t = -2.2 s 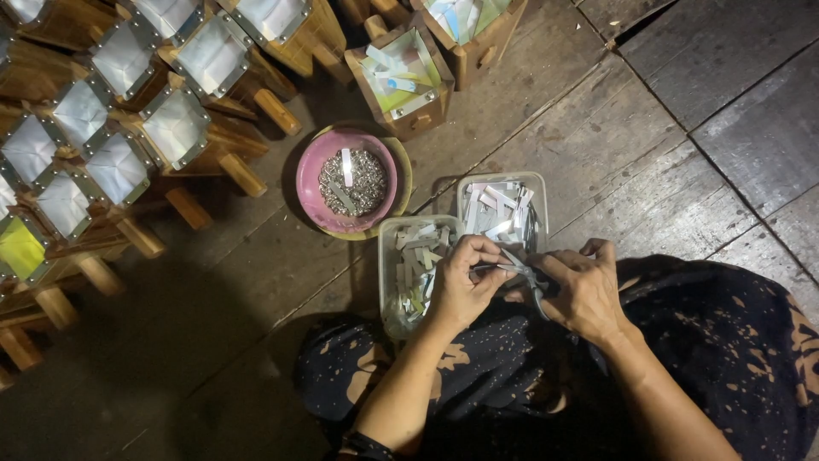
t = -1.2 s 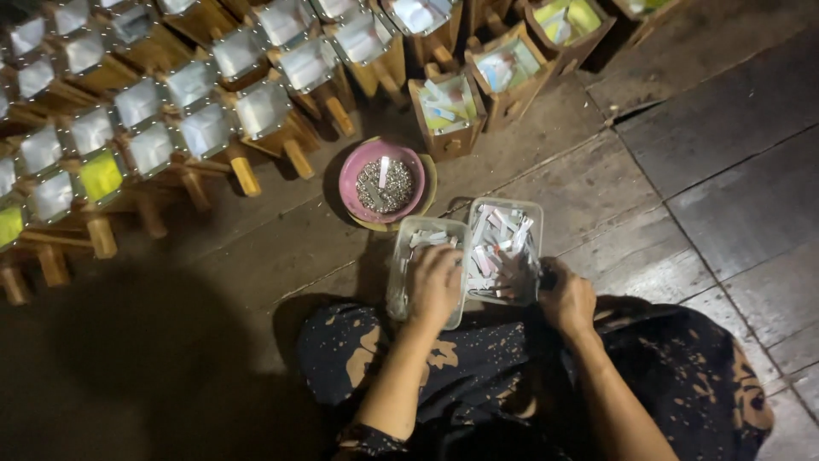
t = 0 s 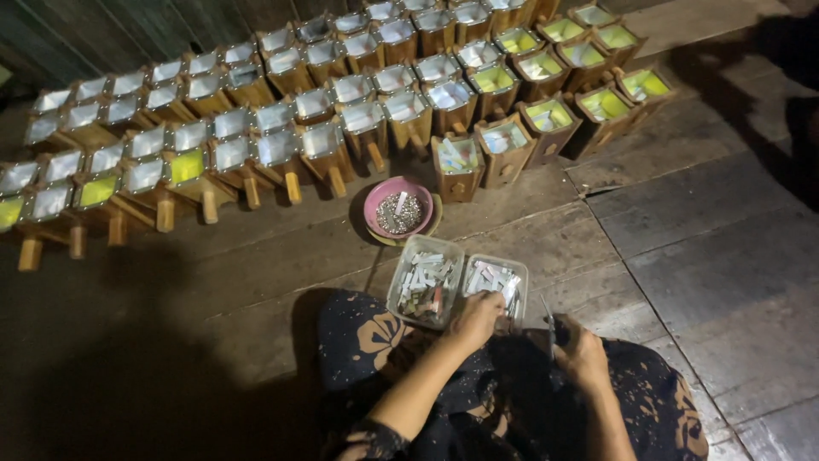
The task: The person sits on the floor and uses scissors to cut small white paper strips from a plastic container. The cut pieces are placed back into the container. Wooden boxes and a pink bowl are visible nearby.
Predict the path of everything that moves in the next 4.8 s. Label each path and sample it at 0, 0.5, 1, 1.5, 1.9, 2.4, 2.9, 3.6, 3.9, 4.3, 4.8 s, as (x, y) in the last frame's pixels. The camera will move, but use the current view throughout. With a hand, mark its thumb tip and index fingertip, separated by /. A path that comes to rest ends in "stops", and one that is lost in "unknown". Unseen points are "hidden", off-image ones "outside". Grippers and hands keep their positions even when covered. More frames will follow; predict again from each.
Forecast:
metal scissors: (552, 327) (528, 337) (511, 343) (509, 341) (508, 341) (508, 341) (508, 342) (518, 341) (512, 341) stops
small white strip: hidden (500, 309) (494, 325) (492, 330) (491, 328) (491, 327) (491, 327) (491, 320) (486, 318) (481, 320) (482, 327)
left hand: (497, 308)/(499, 316) (500, 311)/(500, 305) (496, 330)/(499, 325) (498, 335)/(500, 329) (503, 335)/(501, 329) (501, 335)/(500, 328) (504, 335)/(500, 330) (490, 331)/(489, 316) (488, 331)/(484, 307) (490, 338)/(485, 314) (490, 347)/(484, 326)
right hand: (533, 340)/(552, 315) (507, 344)/(518, 318) (497, 366)/(507, 323) (506, 364)/(508, 323) (507, 361)/(507, 324) (505, 364)/(511, 330) (505, 363)/(510, 329) (499, 364)/(510, 338) (499, 373)/(508, 341) stops

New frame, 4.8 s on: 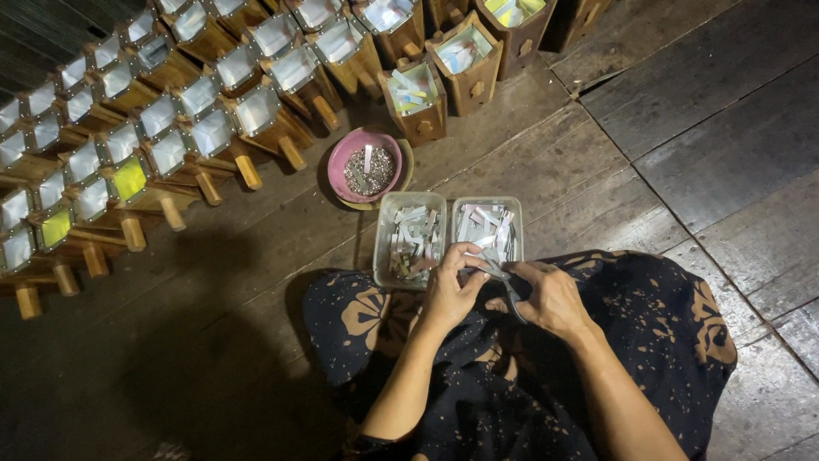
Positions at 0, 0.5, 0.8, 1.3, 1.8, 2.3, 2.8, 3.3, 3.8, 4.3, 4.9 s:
left hand: (485, 279)/(479, 257) (485, 267)/(472, 249) (475, 258)/(469, 249) (480, 261)/(475, 245) (486, 271)/(475, 250) (487, 274)/(475, 253) (488, 270)/(473, 253) (484, 266)/(465, 251) (481, 269)/(471, 253) stops
right hand: (500, 305)/(505, 274) (498, 305)/(502, 277) (485, 296)/(495, 273) (489, 299)/(503, 274) (501, 300)/(501, 269) (507, 301)/(502, 269) (513, 298)/(504, 268) (506, 295)/(506, 266) stops

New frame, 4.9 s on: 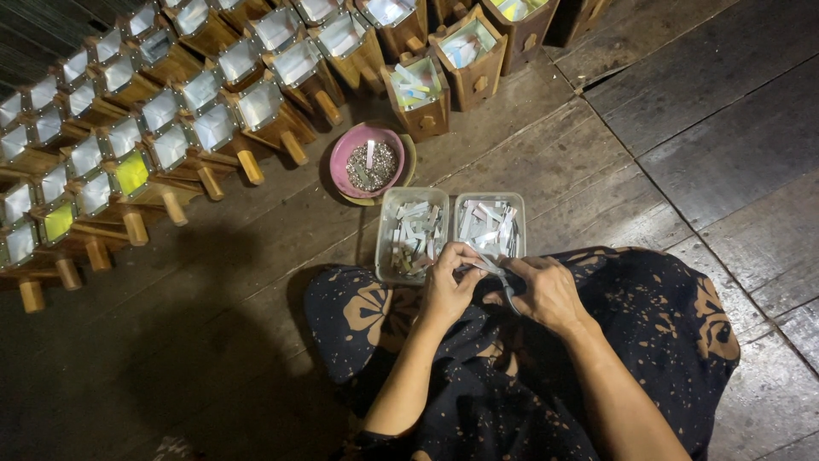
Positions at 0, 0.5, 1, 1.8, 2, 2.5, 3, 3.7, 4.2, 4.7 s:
metal scissors: (502, 274) (502, 273) (538, 258) (537, 258) (523, 266) (512, 277) stops
left hand: (481, 270)/(473, 258) (483, 267)/(471, 256) (447, 238)/(454, 232) (490, 260)/(498, 241) (490, 258)/(491, 248) (496, 266)/(493, 260) (497, 267)/(492, 261) (502, 268)/(496, 269) (498, 266)/(494, 267) (486, 262)/(480, 238)
right hand: (508, 298)/(501, 268) (510, 295)/(501, 268) (526, 268)/(539, 244) (525, 276)/(537, 249) (516, 291)/(523, 259) (504, 299)/(512, 269) (499, 297)/(510, 271) (515, 297)/(514, 270) (508, 297)/(508, 272) (499, 300)/(508, 270)

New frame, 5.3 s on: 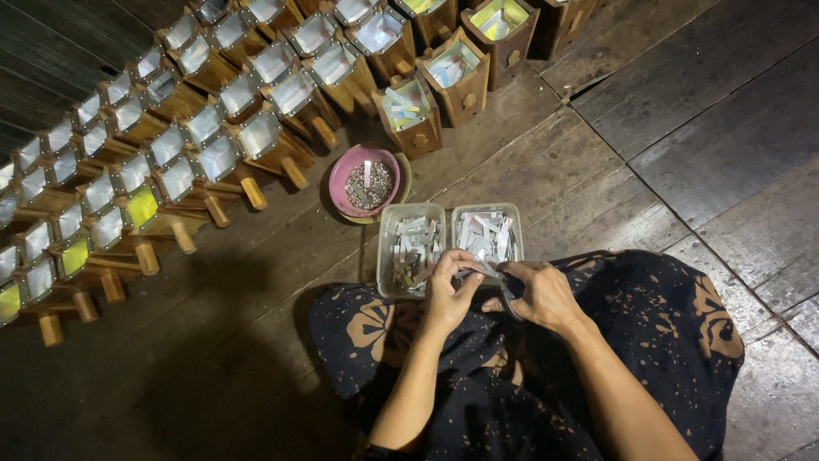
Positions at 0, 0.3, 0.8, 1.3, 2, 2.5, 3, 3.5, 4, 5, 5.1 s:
metal scissors: (500, 279) (500, 280) (501, 280) (503, 278) (495, 278) (496, 279) (498, 279) (497, 279) (496, 280) (530, 265) (527, 262)
left hand: (482, 275)/(473, 259) (482, 276)/(474, 262) (476, 269)/(463, 256) (467, 264)/(462, 256) (483, 275)/(468, 258) (483, 276)/(468, 263) (482, 274)/(465, 262) (476, 272)/(461, 256) (479, 280)/(465, 260) (443, 256)/(447, 248) (466, 262)/(473, 253)
right hand: (492, 308)/(501, 275) (493, 306)/(500, 276) (484, 307)/(492, 282) (483, 298)/(491, 273) (490, 304)/(497, 275) (501, 303)/(498, 275) (501, 301)/(502, 281) (488, 311)/(495, 276) (494, 307)/(496, 276) (515, 277)/(524, 250) (516, 275)/(525, 250)

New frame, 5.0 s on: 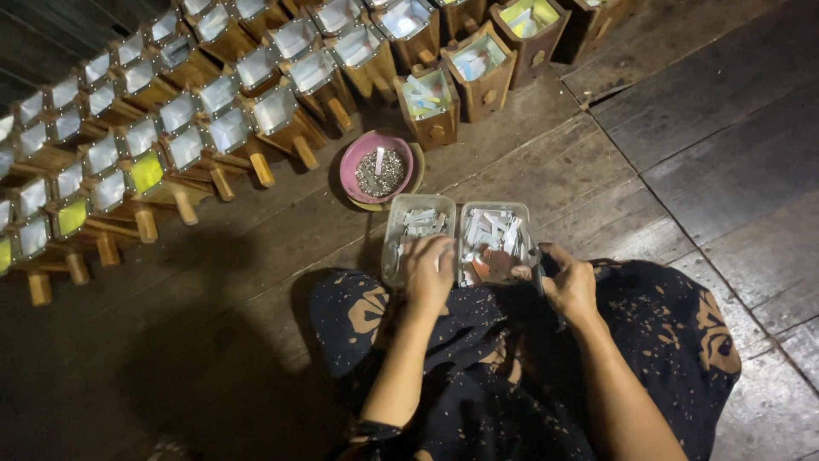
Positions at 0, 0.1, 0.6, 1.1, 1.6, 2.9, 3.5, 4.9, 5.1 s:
metal scissors: (536, 266) (534, 264) (535, 269) (528, 271) (513, 277) (518, 280) (516, 277) (511, 281) (511, 282)
left hand: (450, 251)/(455, 242) (472, 259)/(480, 250) (491, 272)/(495, 270) (496, 264)/(492, 255) (500, 269)/(500, 261) (504, 271)/(500, 269) (492, 267)/(488, 247) (491, 276)/(484, 255) (491, 277)/(484, 256)
right hand: (521, 277)/(532, 251) (522, 276)/(533, 251) (521, 278)/(534, 257) (516, 291)/(525, 264) (513, 298)/(517, 269) (522, 299)/(516, 270) (512, 303)/(517, 271) (509, 310)/(512, 278) (513, 307)/(516, 283)

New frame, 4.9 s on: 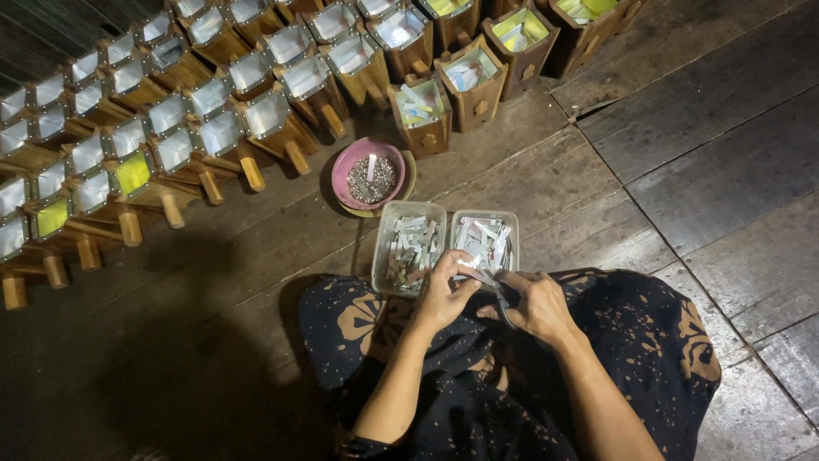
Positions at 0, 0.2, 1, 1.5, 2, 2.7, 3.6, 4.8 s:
right hand: (494, 317)/(497, 285) (498, 314)/(501, 290) (475, 300)/(485, 281) (487, 309)/(496, 286) (501, 308)/(499, 279) (503, 310)/(498, 283) (491, 301)/(496, 272) (504, 314)/(501, 286)

